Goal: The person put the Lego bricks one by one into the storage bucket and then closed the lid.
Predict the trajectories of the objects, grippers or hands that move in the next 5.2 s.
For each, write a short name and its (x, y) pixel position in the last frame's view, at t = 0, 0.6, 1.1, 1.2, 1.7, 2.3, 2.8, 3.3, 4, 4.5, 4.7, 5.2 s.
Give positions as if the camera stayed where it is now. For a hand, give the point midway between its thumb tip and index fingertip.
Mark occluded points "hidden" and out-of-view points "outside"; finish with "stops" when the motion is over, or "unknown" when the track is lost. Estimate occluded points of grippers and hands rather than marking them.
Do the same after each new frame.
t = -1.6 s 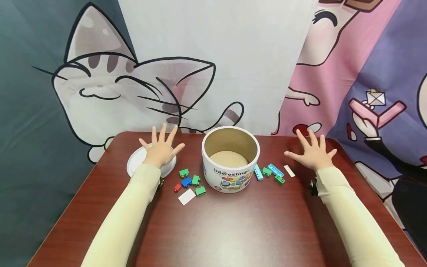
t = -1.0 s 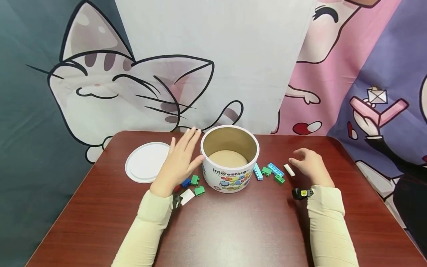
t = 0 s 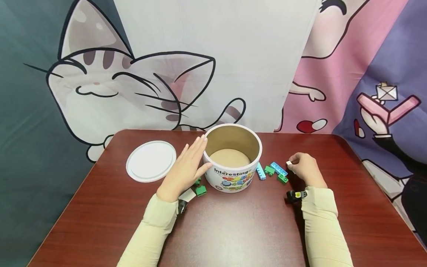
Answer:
small white brick: (289, 164) (284, 152) (275, 142) (270, 140) (238, 138) (221, 164) stops
right hand: (290, 165) (285, 152) (275, 142) (271, 140) (239, 137) (234, 136) (260, 132) (276, 152) (276, 166) stops

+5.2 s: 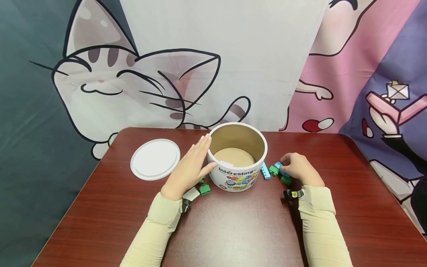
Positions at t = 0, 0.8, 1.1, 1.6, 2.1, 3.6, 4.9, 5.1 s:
long light blue brick: (279, 166) (279, 164) (280, 161) (282, 148) (280, 136) (231, 159) stops
right hand: (281, 167) (281, 165) (281, 162) (283, 149) (282, 136) (251, 132) (284, 176) (284, 180)

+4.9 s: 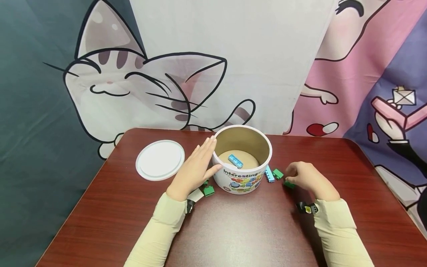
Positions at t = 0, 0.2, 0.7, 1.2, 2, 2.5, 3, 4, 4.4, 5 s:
green brick: (290, 184) (289, 183) (287, 182) (285, 175) (283, 154) (268, 140) (250, 139) (245, 155) stops
right hand: (288, 179) (288, 183) (288, 184) (287, 176) (286, 153) (271, 140) (250, 139) (258, 138) (274, 141) (278, 152)

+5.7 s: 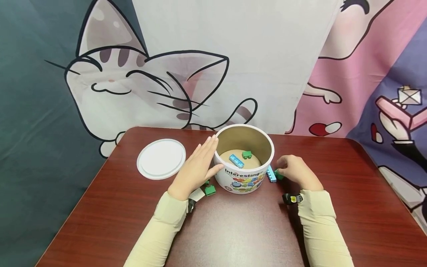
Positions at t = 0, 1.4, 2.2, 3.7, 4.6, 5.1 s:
green brick: (279, 174) (278, 178) (278, 175) (278, 140) (240, 144) hidden
right hand: (278, 169) (279, 169) (277, 179) (278, 140) (238, 144) (236, 142)

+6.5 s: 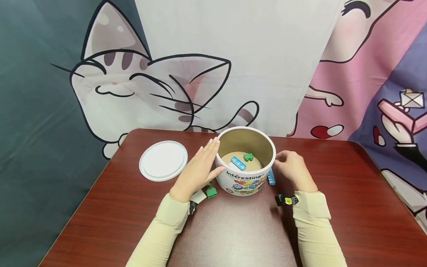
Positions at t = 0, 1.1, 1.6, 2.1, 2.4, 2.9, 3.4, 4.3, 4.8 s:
long light blue brick: (271, 178) (273, 179) (274, 178) (276, 174) (280, 165) (270, 180) stops
right hand: (274, 160) (272, 175) (273, 173) (275, 167) (281, 161) (284, 158) (271, 182) stops

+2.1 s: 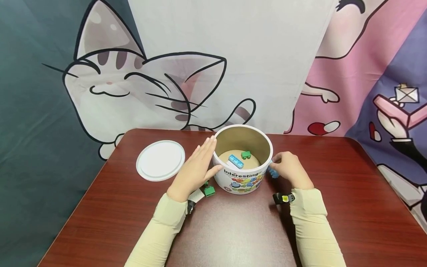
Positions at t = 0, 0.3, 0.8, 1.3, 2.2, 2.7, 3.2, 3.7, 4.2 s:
long light blue brick: (273, 171) (278, 163) (267, 178) (267, 181) (267, 179) (267, 180) (266, 189) stops
right hand: (272, 165) (278, 159) (281, 156) (268, 180) (269, 182) (269, 182) (272, 181) (267, 191) (268, 191)

